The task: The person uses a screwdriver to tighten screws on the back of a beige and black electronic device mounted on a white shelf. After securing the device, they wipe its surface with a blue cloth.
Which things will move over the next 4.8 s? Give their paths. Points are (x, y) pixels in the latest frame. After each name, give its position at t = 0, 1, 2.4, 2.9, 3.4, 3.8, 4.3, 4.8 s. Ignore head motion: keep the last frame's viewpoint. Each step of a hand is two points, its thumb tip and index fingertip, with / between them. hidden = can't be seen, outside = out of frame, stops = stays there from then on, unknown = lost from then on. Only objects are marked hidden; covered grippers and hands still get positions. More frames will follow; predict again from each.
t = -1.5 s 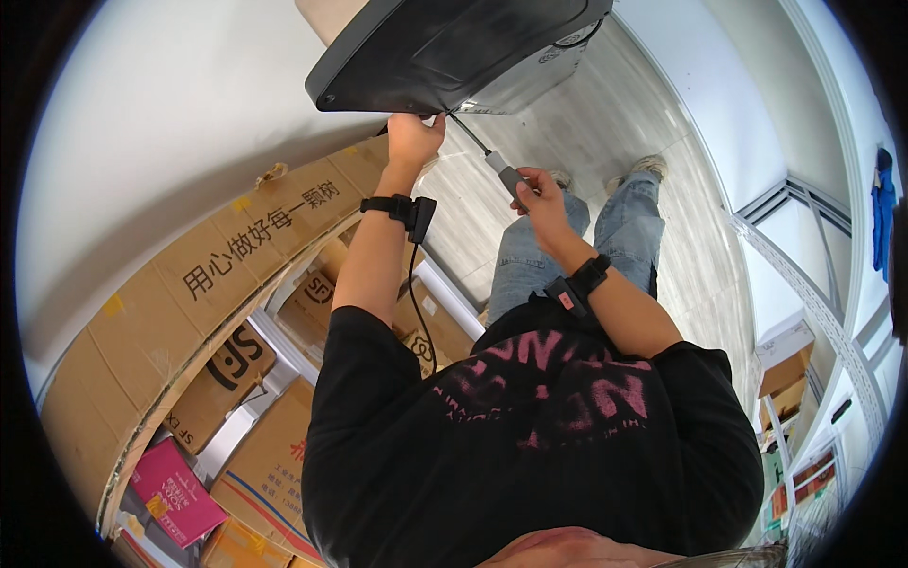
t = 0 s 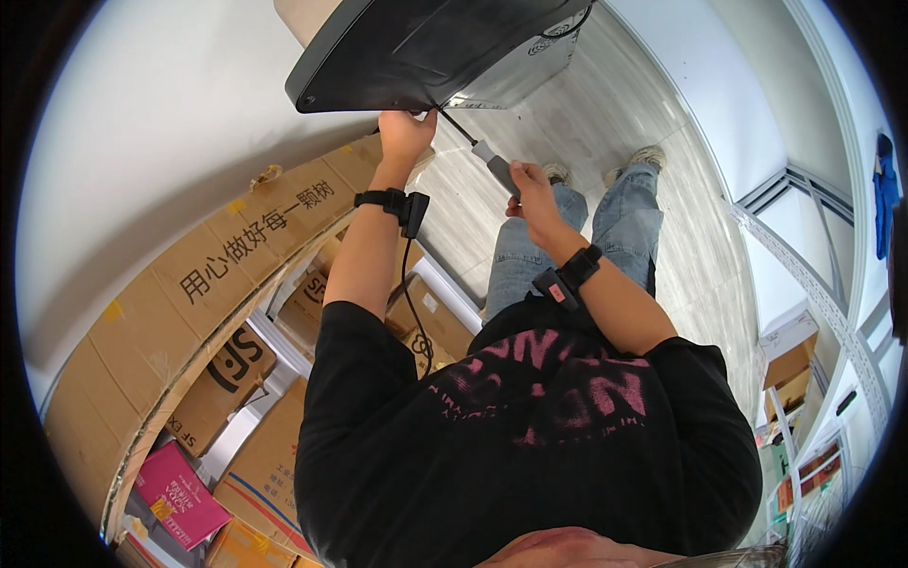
gray-handled screwdriver: (488, 156) (482, 162) (502, 163) (584, 164) (637, 157) (672, 124) (710, 76) (721, 108)
left hand: (434, 110)/(421, 96) (432, 111)/(423, 104) (433, 112)/(424, 106) (428, 112)/(423, 106) (414, 118)/(397, 99) (442, 150)/(427, 140) (641, 77)/(640, 70) (673, 65)/(674, 59)
right hand: (513, 165)/(508, 173) (506, 168)/(500, 184) (525, 172)/(512, 194) (604, 174)/(585, 195) (652, 170)/(631, 184) (684, 135)/(674, 144) (717, 82)/(710, 84) (727, 117)/(722, 115)

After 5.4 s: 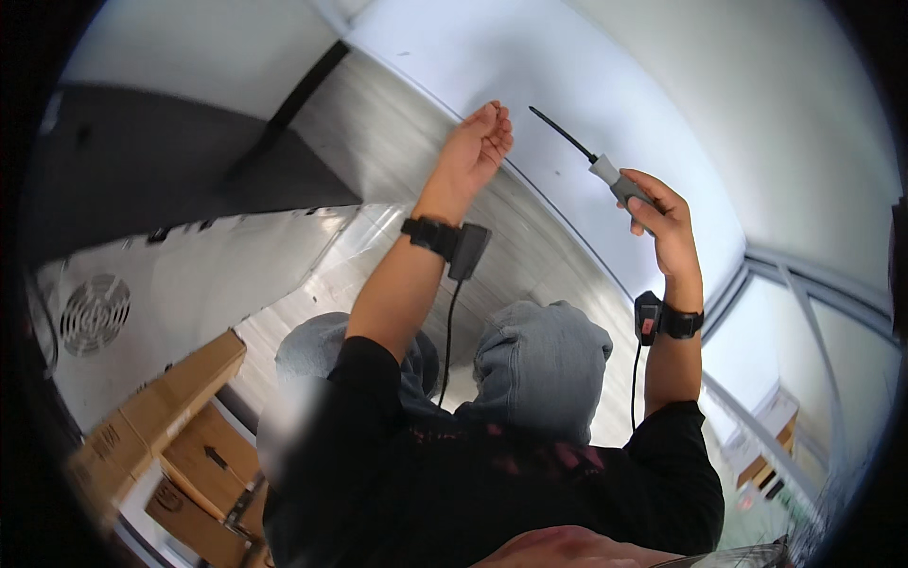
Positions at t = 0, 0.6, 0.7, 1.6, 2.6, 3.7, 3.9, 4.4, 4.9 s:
gray-handled screwdriver: (609, 173) (503, 193) (499, 201) outside hidden hidden hidden hidden hidden
small metal screw: (486, 149) (330, 178) (319, 182) hidden hidden hidden hidden hidden hidden
left hand: (490, 106)/(498, 109) (311, 180)/(321, 175) (300, 183)/(309, 177) unknown
right hand: (630, 200)/(623, 174) (558, 217)/(527, 179) (552, 231)/(524, 190) outside unknown

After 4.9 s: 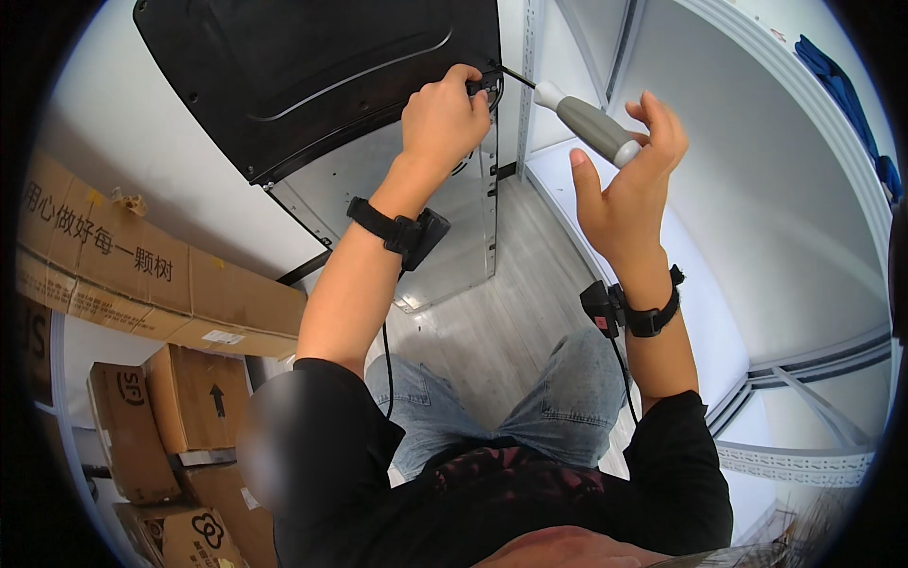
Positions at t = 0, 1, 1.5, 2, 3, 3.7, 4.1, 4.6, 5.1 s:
gray-handled screwdriver: (558, 102) (551, 111) (547, 109) (610, 143) (676, 263) (660, 319) (651, 295) (636, 256) (709, 234)
small metal screw: hidden hidden hidden hidden hidden (612, 288) (607, 263) (555, 215) (556, 158)
left hand: (479, 95)/(470, 81) (479, 70)/(468, 64) (471, 66)/(462, 66) (461, 74)/(452, 71) (588, 222)/(586, 219) (611, 291)/(612, 286) (600, 251)/(602, 252) (546, 214)/(550, 209) (539, 158)/(548, 145)
right hand: (579, 130)/(638, 88) (565, 152)/(599, 106) (559, 159)/(584, 123) (630, 180)/(651, 155) (695, 282)/(692, 281) (675, 331)/(672, 333) (673, 308)/(669, 303) (675, 266)/(667, 261) (765, 232)/(745, 240)

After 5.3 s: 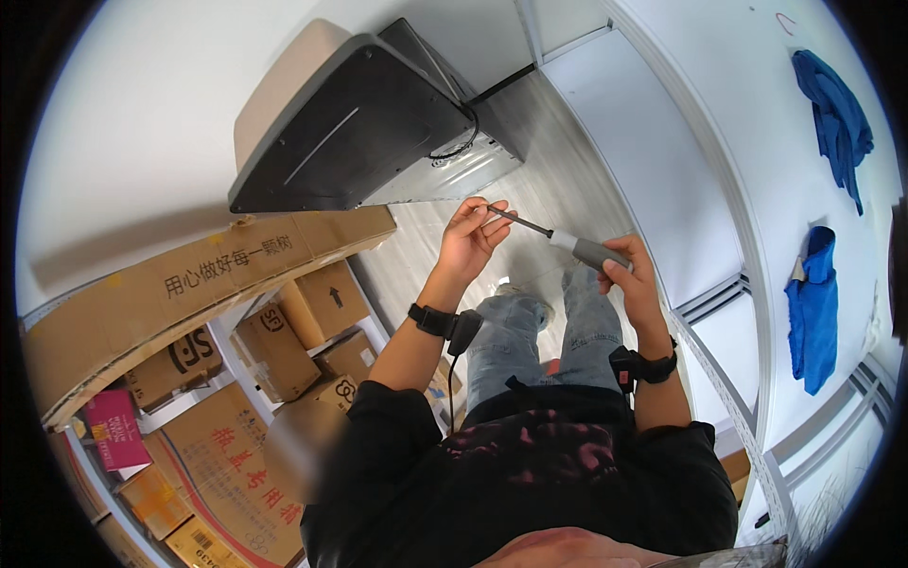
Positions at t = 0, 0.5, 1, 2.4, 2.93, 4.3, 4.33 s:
gray-handled screwdriver: (570, 243) (507, 212) (474, 205) (472, 166) (465, 158) stops
small metal screw: (487, 206) (452, 150) (434, 130) (427, 96) (432, 94) hidden hidden
left hand: (478, 207)/(484, 202) (444, 149)/(455, 143) (427, 129)/(444, 123) (424, 99)/(442, 104) (429, 139)/(437, 138) (403, 80)/(402, 80) (402, 80)/(401, 80)
right hand: (607, 260)/(606, 247) (522, 240)/(526, 226) (480, 231)/(491, 220) (475, 199)/(492, 184) (468, 197)/(485, 178) (462, 196)/(490, 172) (466, 193)/(497, 172)

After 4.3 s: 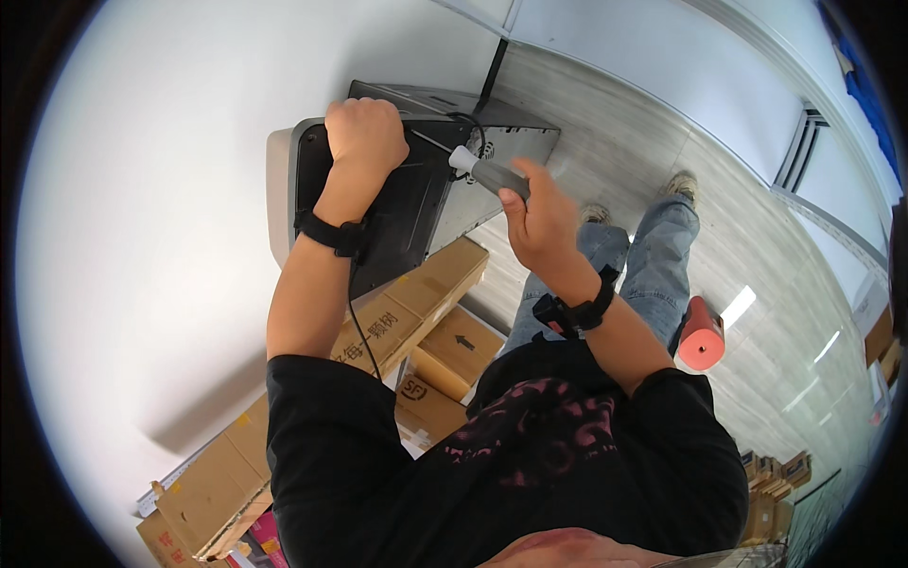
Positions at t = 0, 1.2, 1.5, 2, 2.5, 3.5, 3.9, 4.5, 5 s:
gray-handled screwdriver: (471, 163) (466, 155) (472, 150) (474, 155) (483, 162) (523, 179) (513, 177) (513, 174) (518, 157)
left hand: (377, 133)/(376, 134) (377, 134)/(376, 136) (376, 135)/(376, 138) (378, 134)/(371, 137) (372, 133)/(373, 137) (446, 135)/(427, 130) (442, 135)/(428, 132) (433, 136)/(428, 136) (444, 138)/(426, 134)
right hand: (501, 198)/(514, 160) (496, 183)/(523, 142) (499, 178)/(529, 135) (500, 183)/(520, 157) (519, 173)/(527, 167) (546, 201)/(544, 189) (537, 198)/(535, 186) (535, 196)/(534, 182) (539, 184)/(550, 155)

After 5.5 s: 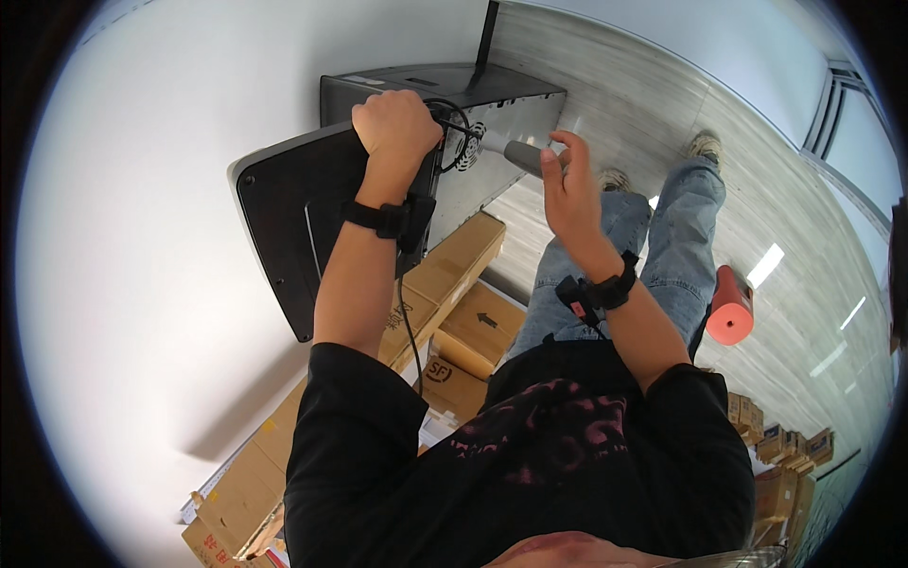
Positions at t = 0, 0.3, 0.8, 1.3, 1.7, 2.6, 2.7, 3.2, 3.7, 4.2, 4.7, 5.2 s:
gray-handled screwdriver: (504, 146) (502, 142) (507, 134) (504, 132) (507, 132) (508, 141) (506, 139) (507, 140) (555, 156) (657, 172) (752, 139) (425, 130)
left hand: (412, 122)/(406, 122) (415, 122)/(407, 122) (424, 123)/(411, 119) (424, 119)/(414, 117) (426, 117)/(416, 115) (423, 122)/(412, 117) (423, 121)/(413, 117) (425, 119)/(413, 119) (428, 117)/(415, 115) (440, 110)/(424, 102) (465, 102)/(460, 84) (285, 318)/(273, 316)
right hand: (538, 159)/(557, 134) (536, 160)/(556, 128) (542, 150)/(562, 118) (538, 150)/(558, 114) (542, 136)/(557, 120) (540, 158)/(549, 143) (538, 160)/(549, 135) (544, 152)/(552, 137) (597, 167)/(591, 167) (699, 196)/(693, 195) (810, 196)/(788, 174) (502, 217)/(455, 162)

